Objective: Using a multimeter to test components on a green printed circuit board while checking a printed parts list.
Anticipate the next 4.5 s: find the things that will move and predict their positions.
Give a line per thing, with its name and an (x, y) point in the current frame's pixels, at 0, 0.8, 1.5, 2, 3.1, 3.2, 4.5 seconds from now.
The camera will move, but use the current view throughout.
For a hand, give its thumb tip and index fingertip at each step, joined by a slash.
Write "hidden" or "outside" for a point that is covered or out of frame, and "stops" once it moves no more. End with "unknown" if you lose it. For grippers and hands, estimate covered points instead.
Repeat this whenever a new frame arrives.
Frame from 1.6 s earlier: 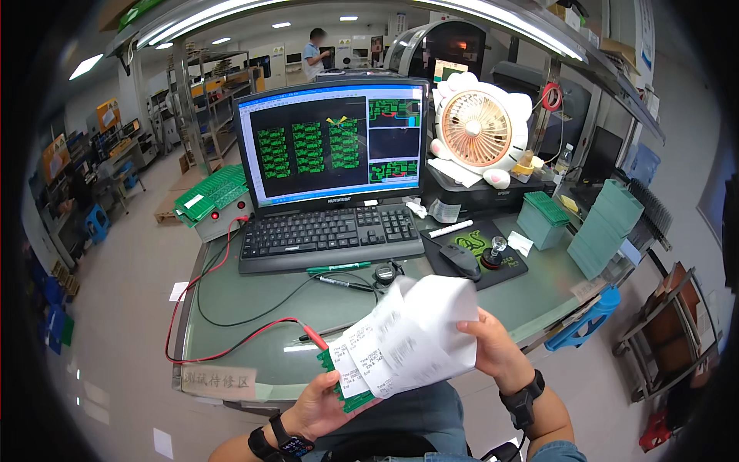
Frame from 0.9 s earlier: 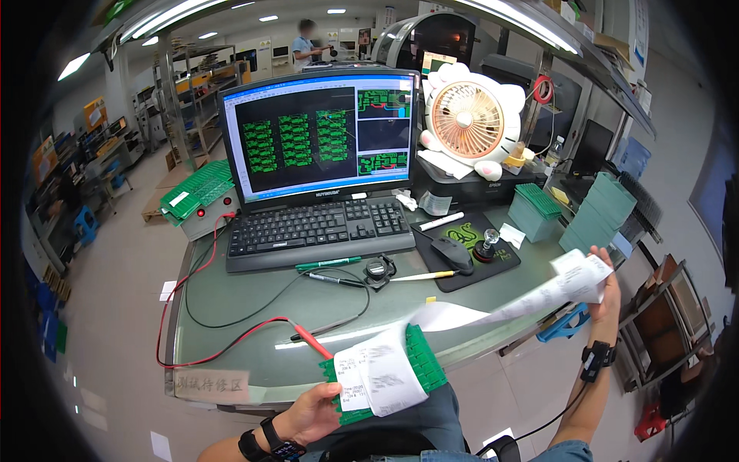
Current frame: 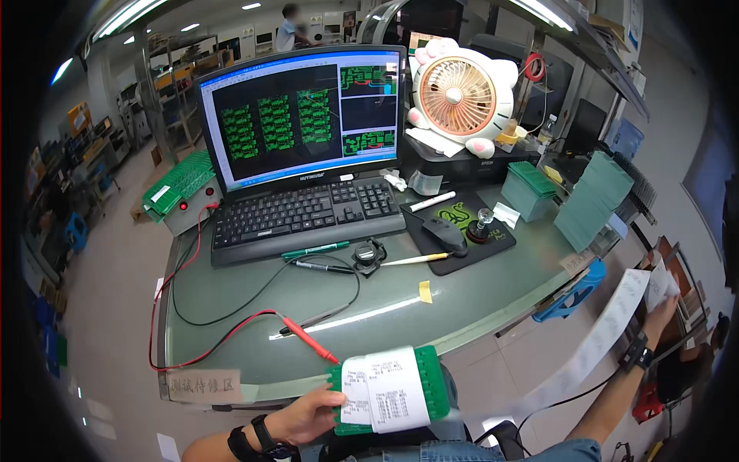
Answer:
stack of green circuit boards: (390, 390) (405, 394) (394, 395) (389, 388) (403, 401) (403, 401) (385, 358)
long white printed paper strip: (543, 393) (408, 387) (449, 355) (464, 367) (409, 398) (409, 398) (521, 350)
left hand: (346, 399)/(366, 387) (358, 403)/(378, 385) (353, 393)/(370, 381) (346, 393)/(363, 383) (360, 405)/(371, 386) (361, 406)/(371, 387) (345, 366)/(360, 358)
right hand: (667, 287)/(670, 272) (462, 324)/(414, 343) (588, 303)/(586, 284) (658, 298)/(655, 286) (486, 360)/(444, 341) (483, 359)/(439, 341) (651, 310)/(648, 292)

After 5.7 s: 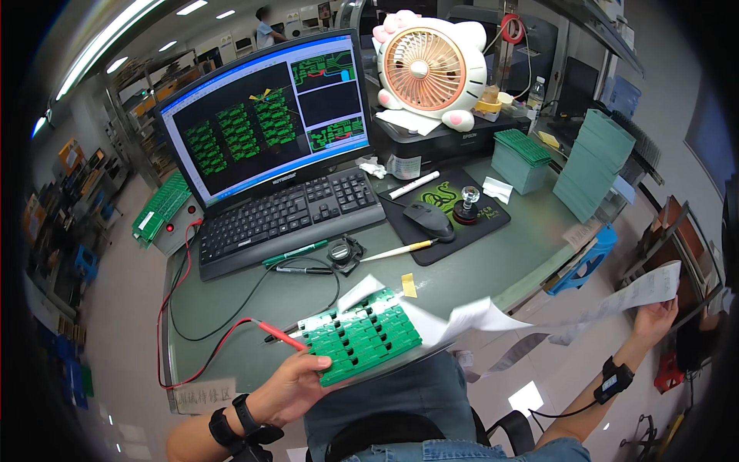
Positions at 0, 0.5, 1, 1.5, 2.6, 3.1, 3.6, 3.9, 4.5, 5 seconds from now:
stack of green circuit boards: (360, 336) (372, 324) stops
long white printed paper strip: (543, 327) (655, 295) (598, 305) (529, 334) (599, 308) (596, 304) (497, 371) (470, 276) (543, 348) (496, 317)
left hand: (334, 362)/(349, 340) (345, 344)/(356, 334) (300, 361)/(308, 313) (399, 409)/(404, 353) (428, 411)/(433, 411) (426, 408)/(435, 393) (482, 326)/(523, 294) (429, 278)/(491, 221) (550, 315)/(571, 282) (518, 329)/(539, 313)

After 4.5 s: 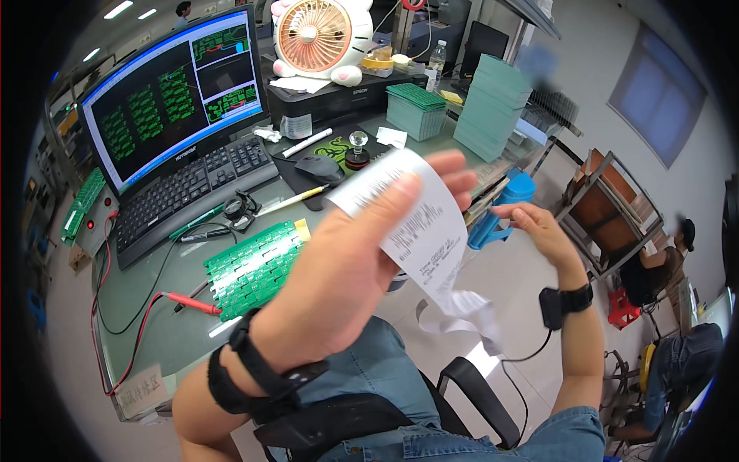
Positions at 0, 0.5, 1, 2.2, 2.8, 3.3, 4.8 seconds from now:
long white printed paper strip: (425, 231) (400, 251) (383, 293) (390, 296) (381, 311) (354, 330) (351, 329)
left hand: (408, 174)/(444, 160) (389, 216)/(424, 213) (372, 264)/(407, 254) (352, 348)/(361, 323) (363, 345)/(359, 326) (332, 331)/(348, 336) (326, 338)/(336, 343)
right hand: (517, 218)/(504, 217) (462, 323)/(461, 311) (427, 351)/(419, 336) (411, 306)/(396, 295) (404, 322)/(384, 314) (381, 354)/(371, 344) (370, 338)/(360, 309)

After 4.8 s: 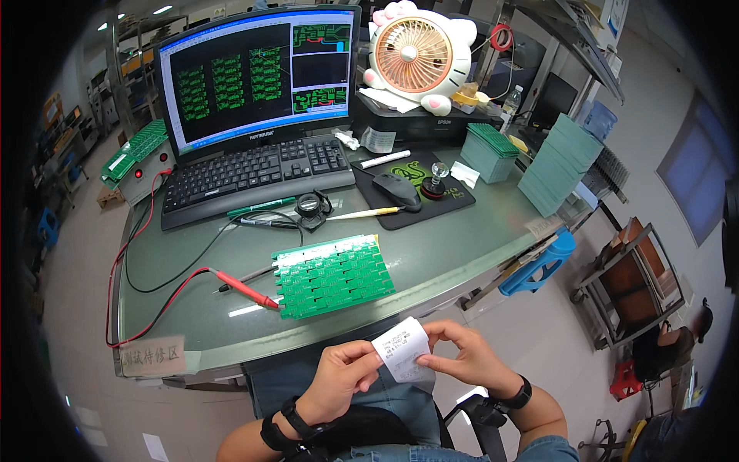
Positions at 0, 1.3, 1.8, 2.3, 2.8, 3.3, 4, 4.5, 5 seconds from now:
long white printed paper strip: (404, 350) (415, 363) (376, 254) (320, 190) (302, 182) (292, 188) (282, 189) (303, 193) (299, 194)
left hand: (379, 354)/(386, 360) (408, 358)/(422, 352) (371, 258)/(383, 233) (315, 173)/(326, 159) (298, 172)/(316, 162) (281, 175)/(294, 148) (251, 169)/(269, 150) (287, 171)/(294, 154) (291, 163)/(303, 151)
right hand: (420, 362)/(417, 334) (436, 345)/(428, 335) (391, 220)/(395, 199) (353, 148)/(351, 132) (318, 145)/(313, 123) (305, 161)/(294, 121) (296, 136)/(285, 110) (316, 141)/(307, 122) (309, 135)/(303, 115)

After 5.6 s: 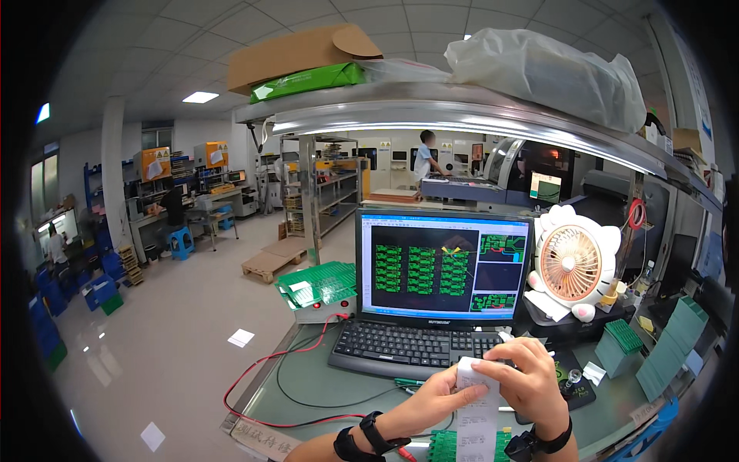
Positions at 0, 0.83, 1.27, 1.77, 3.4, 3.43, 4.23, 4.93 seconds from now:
left hand: (482, 390)/(488, 374) (485, 386)/(493, 371) (486, 385)/(498, 374) (488, 386)/(497, 371) (479, 387)/(491, 379) (478, 386)/(490, 378) (476, 381)/(486, 368) (470, 379)/(481, 366)
right hand: (499, 377)/(482, 363) (506, 371)/(501, 356) (508, 367)/(502, 362) (503, 376)/(491, 363) (497, 367)/(492, 358) (499, 368)/(492, 357) (502, 357)/(498, 347) (494, 363)/(501, 348)

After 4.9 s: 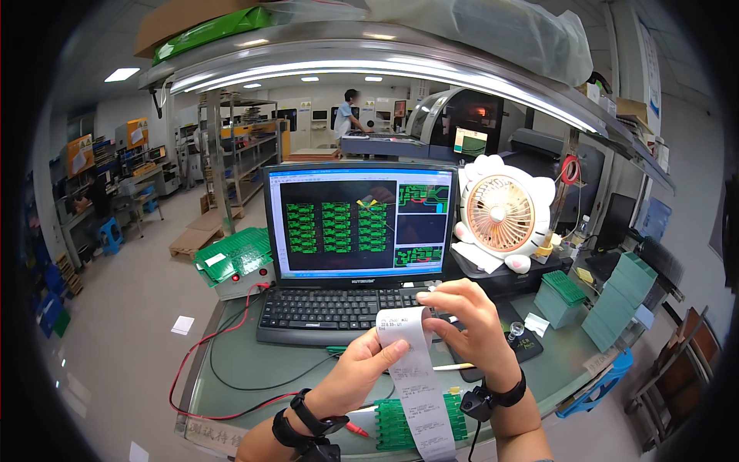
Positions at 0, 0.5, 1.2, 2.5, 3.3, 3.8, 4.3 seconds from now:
left hand: (401, 343)/(412, 327) (410, 346)/(415, 331) (409, 348)/(413, 332) (410, 350)/(416, 333) (406, 349)/(416, 336) (416, 360)/(424, 345) (417, 358)/(424, 344)
right hand: (425, 324)/(430, 307) (429, 322)/(432, 314) (428, 326)/(418, 313) (428, 326)/(426, 314) (430, 324)/(414, 303) (431, 337)/(419, 322) (432, 328)/(424, 320)

